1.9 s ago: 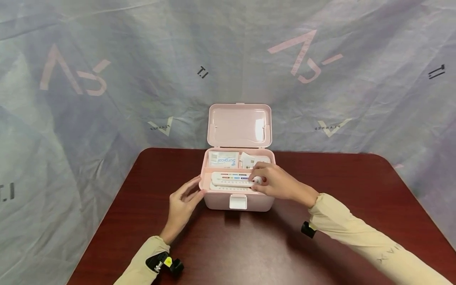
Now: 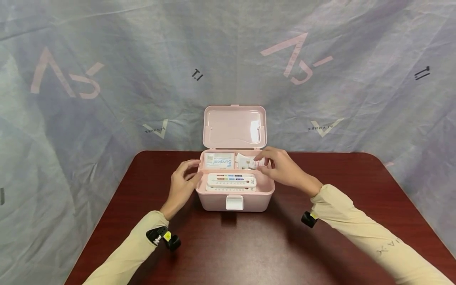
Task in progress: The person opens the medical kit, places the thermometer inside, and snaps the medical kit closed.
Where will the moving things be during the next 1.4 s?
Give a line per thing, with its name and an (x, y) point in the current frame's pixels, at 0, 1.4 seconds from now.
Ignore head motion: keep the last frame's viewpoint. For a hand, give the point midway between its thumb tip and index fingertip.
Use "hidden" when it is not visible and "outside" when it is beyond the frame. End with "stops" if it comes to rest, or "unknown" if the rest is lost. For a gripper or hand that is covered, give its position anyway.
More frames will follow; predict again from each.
left hand: (201, 167) (197, 135)
right hand: (258, 164) (264, 138)

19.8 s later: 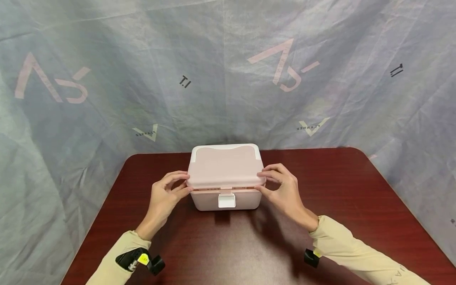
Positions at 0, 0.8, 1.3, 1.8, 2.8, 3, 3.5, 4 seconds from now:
left hand: (191, 184) (192, 189) (194, 199) (208, 205) (220, 199) (219, 197) (220, 196) (223, 195)

